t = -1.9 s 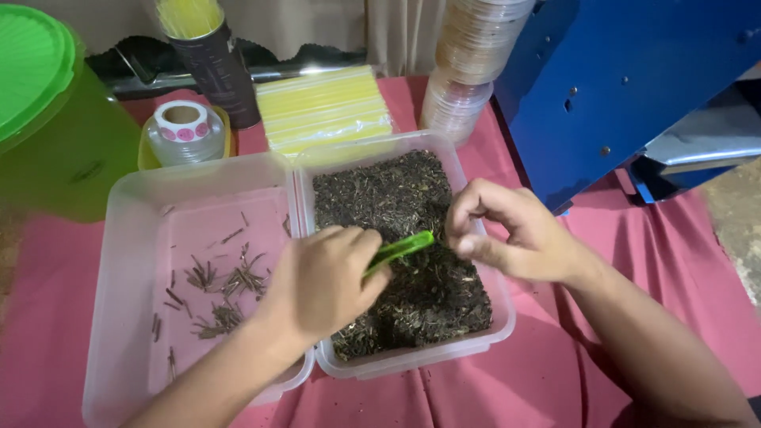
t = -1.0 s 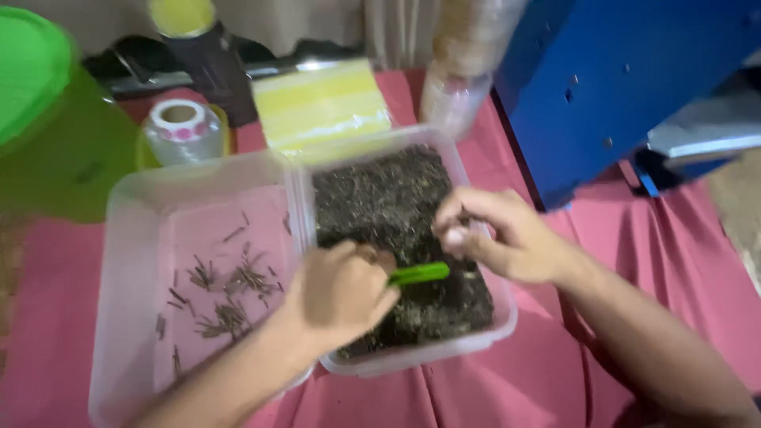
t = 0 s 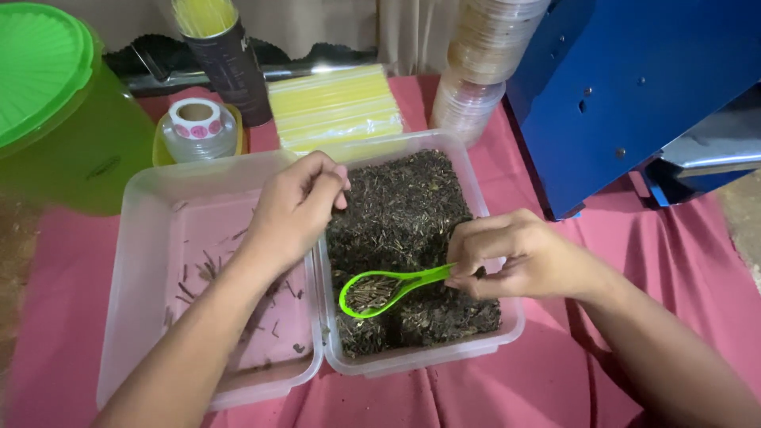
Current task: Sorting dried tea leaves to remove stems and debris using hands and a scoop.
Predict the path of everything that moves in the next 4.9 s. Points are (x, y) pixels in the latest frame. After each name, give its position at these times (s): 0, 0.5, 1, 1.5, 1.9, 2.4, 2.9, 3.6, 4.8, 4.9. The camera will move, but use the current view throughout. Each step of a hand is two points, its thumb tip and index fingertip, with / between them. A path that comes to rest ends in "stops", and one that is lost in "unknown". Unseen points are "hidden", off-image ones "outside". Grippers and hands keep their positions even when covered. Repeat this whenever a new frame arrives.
green plastic scoop: (398, 285) (398, 288) (395, 334) stops
left hand: (340, 173)/(347, 191) (340, 183)/(349, 198) (344, 182)/(352, 199) (332, 169)/(342, 191) (335, 173)/(344, 190) (335, 171)/(342, 187) (337, 174)/(340, 190) (344, 174)/(338, 190) (344, 176)/(330, 196) (343, 180)/(331, 197)
right hand: (442, 282)/(466, 284) (445, 286)/(467, 288) (434, 345)/(454, 341) (447, 311)/(438, 298) (414, 257)/(413, 248) (411, 267)/(415, 259) (404, 255)/(399, 246) (417, 257)/(423, 251) (457, 280)/(457, 272) (457, 282)/(459, 273)

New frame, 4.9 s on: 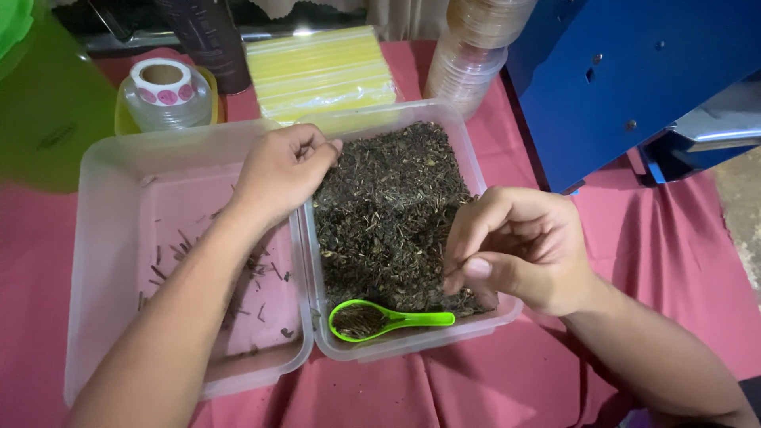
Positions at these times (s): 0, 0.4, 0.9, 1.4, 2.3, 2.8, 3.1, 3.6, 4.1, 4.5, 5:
green plastic scoop: (389, 320) (389, 320) (389, 320) (389, 320) (389, 320) (389, 320) (389, 320) (389, 320) (389, 320) (390, 314) (401, 269)
left hand: (333, 154)/(320, 173) (333, 151)/(313, 171) (334, 153)/(328, 171) (332, 152)/(316, 173) (332, 154)/(329, 173) (332, 152)/(331, 170) (334, 153)/(329, 172) (335, 153)/(321, 174) (332, 155)/(322, 172) (340, 153)/(327, 172) (403, 226)/(392, 213)
right hand: (466, 267)/(467, 257) (433, 299)/(433, 296) (451, 318)/(463, 322) (462, 290)/(455, 300) (455, 250)/(464, 245) (444, 253)/(459, 254) (451, 298)/(451, 296) (455, 320)/(454, 315) (450, 326)/(448, 324) (443, 307)/(454, 312) (463, 271)/(463, 270)

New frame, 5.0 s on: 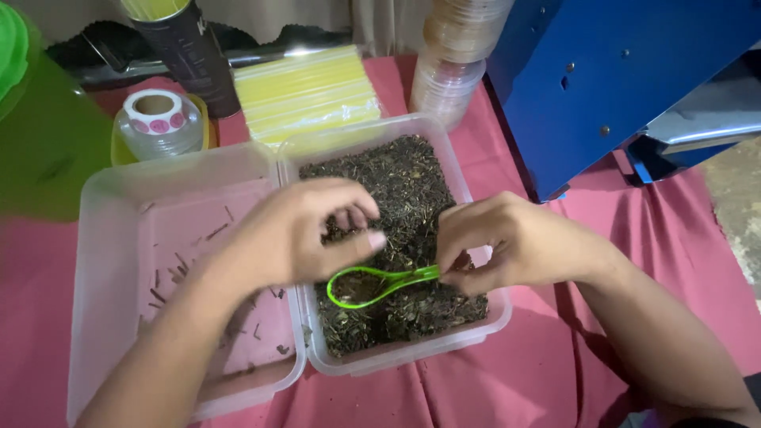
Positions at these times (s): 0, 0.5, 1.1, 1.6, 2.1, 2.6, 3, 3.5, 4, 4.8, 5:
green plastic scoop: (388, 282) (393, 263) (397, 264) (400, 263) (395, 272) (400, 269) (370, 236) (374, 237) (374, 238) (378, 244) (377, 249)
left hand: (382, 242)/(376, 228) (408, 277)/(383, 259) (400, 275)/(378, 270) (399, 274)/(383, 266) (402, 274)/(381, 263) (401, 271)/(381, 264) (367, 247)/(351, 244) (367, 244)/(356, 248) (369, 245)/(353, 252) (382, 257)/(355, 254) (383, 259)/(358, 259)
right hand: (444, 283)/(443, 282) (440, 260)/(451, 261) (437, 272)/(422, 261) (437, 274)/(411, 255) (420, 288)/(394, 276) (416, 292)/(393, 269) (425, 241)/(426, 236) (404, 274)/(404, 265) (401, 268)/(398, 254) (446, 224)/(439, 224) (422, 234)/(419, 232)

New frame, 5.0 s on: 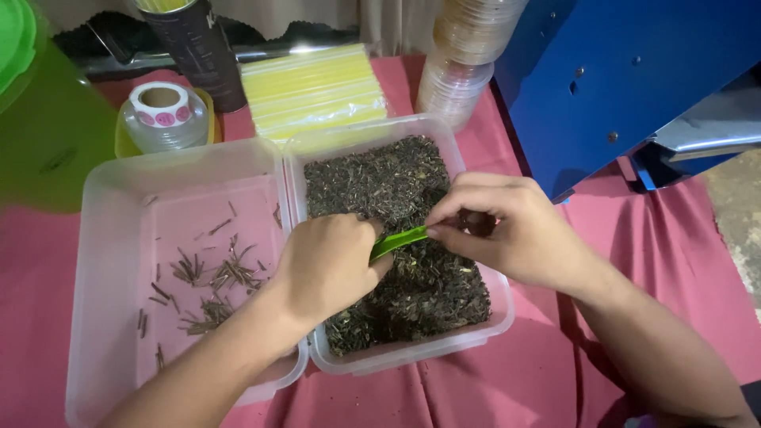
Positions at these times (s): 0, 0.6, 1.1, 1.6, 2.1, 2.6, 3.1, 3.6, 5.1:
green plastic scoop: (383, 247) (392, 239) (396, 243) (397, 251) (397, 253) (384, 307) (385, 328) stops
left hand: (388, 258)/(363, 257) (395, 249)/(383, 241) (400, 252)/(396, 243) (399, 259)/(386, 252) (422, 264)/(397, 251) (327, 154)/(352, 182) (323, 150)/(349, 187) stops
right hand: (430, 233)/(428, 231) (428, 230)/(416, 214) (451, 189)/(448, 175) (434, 246)/(435, 239) (448, 249)/(463, 257) (425, 311)/(446, 312) (431, 327)/(422, 328) (446, 330)/(428, 316) (415, 240)/(425, 237)

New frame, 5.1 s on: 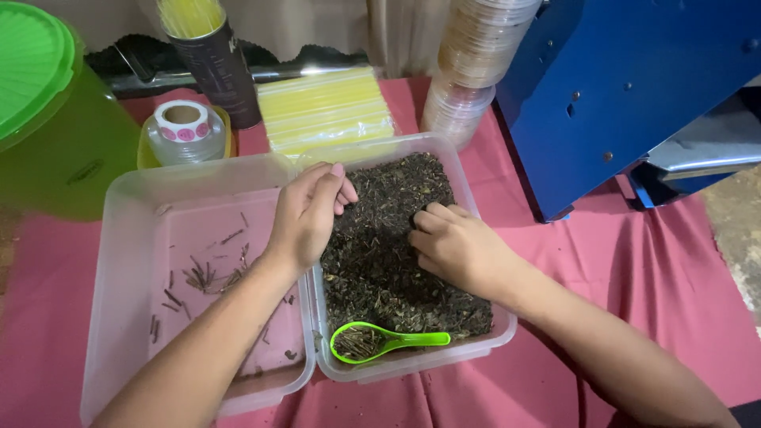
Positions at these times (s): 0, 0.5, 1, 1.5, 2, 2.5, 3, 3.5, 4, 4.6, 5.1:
left hand: (337, 168)/(354, 200) (335, 167)/(355, 201) (337, 169)/(354, 202) (335, 168)/(355, 201) (334, 169)/(352, 199) (341, 170)/(351, 197) (342, 177)/(353, 203) (343, 180)/(352, 200) stops
right hand: (419, 254)/(429, 251) (421, 256)/(427, 248) (422, 247)/(425, 245) (415, 270)/(427, 268) (413, 242)/(389, 232) (432, 254)/(424, 248) (453, 258)/(430, 255) (466, 275)/(438, 276) (429, 239)/(425, 228) (417, 237)/(420, 227) (411, 280)/(402, 291)

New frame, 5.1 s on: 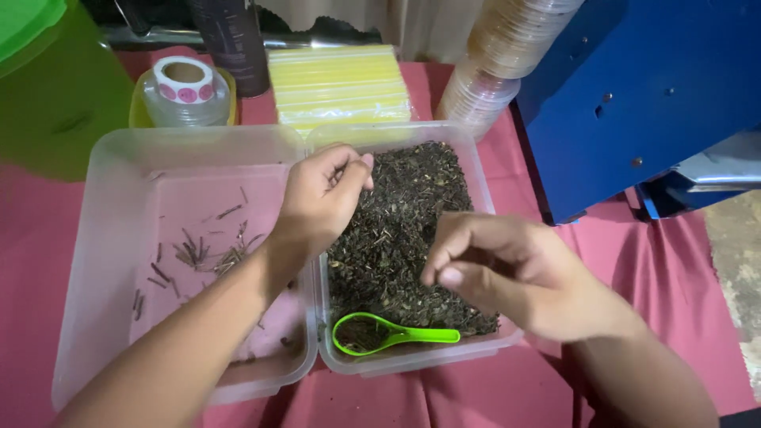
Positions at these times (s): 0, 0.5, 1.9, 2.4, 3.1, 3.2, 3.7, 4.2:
green plastic scoop: (392, 335) (392, 335) (393, 335) (393, 323) (400, 307) (404, 299) (388, 259) (266, 251)
left hand: (369, 160)/(367, 192) (370, 159)/(370, 191) (374, 165)/(371, 196) (342, 125)/(358, 155) unknown
right hand: (444, 273)/(432, 284) (473, 324)/(464, 333) (446, 348)/(447, 342) (440, 304)/(424, 297) (444, 279)/(426, 287) (447, 272)/(438, 285) (437, 237)/(441, 244) (287, 221)/(307, 232)

